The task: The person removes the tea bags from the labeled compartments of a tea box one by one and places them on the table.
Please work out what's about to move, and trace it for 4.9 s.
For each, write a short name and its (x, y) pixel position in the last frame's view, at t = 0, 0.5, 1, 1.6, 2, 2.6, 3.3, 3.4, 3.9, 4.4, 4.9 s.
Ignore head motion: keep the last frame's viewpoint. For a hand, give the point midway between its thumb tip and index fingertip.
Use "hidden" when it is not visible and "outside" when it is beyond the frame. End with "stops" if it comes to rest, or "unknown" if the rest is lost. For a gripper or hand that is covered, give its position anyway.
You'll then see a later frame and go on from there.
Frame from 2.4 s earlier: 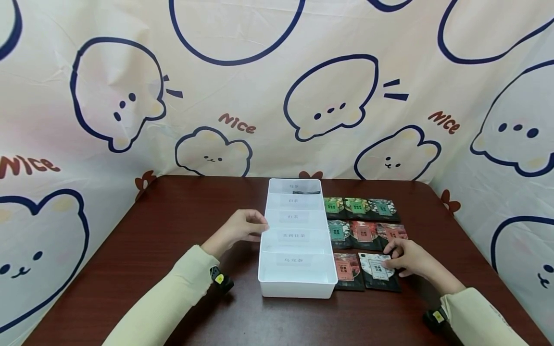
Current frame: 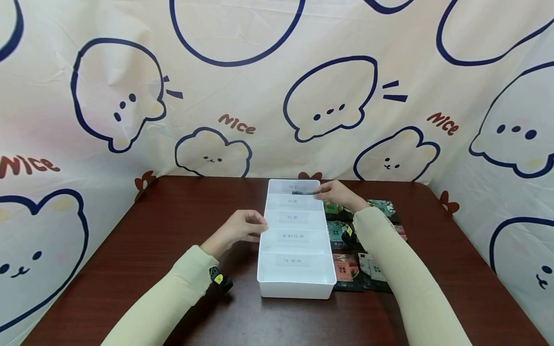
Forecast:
dark tea bag packet with green label: (306, 191) (306, 191) (307, 186) (317, 183) (335, 193) (384, 230) (409, 260) (411, 263) (417, 272) stops
right hand: (308, 196) (309, 197) (312, 184) (325, 171) (343, 181) (389, 215) (410, 245) (410, 248) (414, 257) (412, 258) (411, 260)

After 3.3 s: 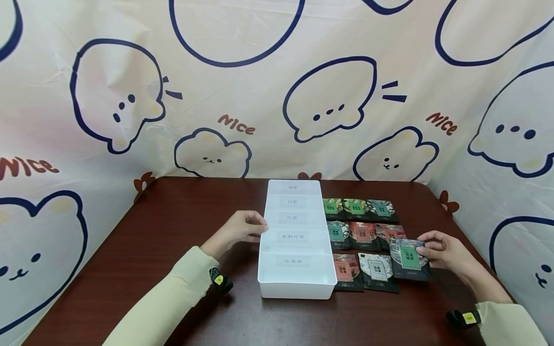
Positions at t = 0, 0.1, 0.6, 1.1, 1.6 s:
dark tea bag packet with green label: (409, 259) (411, 263) (417, 272) stops
right hand: (410, 245) (410, 248) (414, 257) (412, 258) (411, 260)

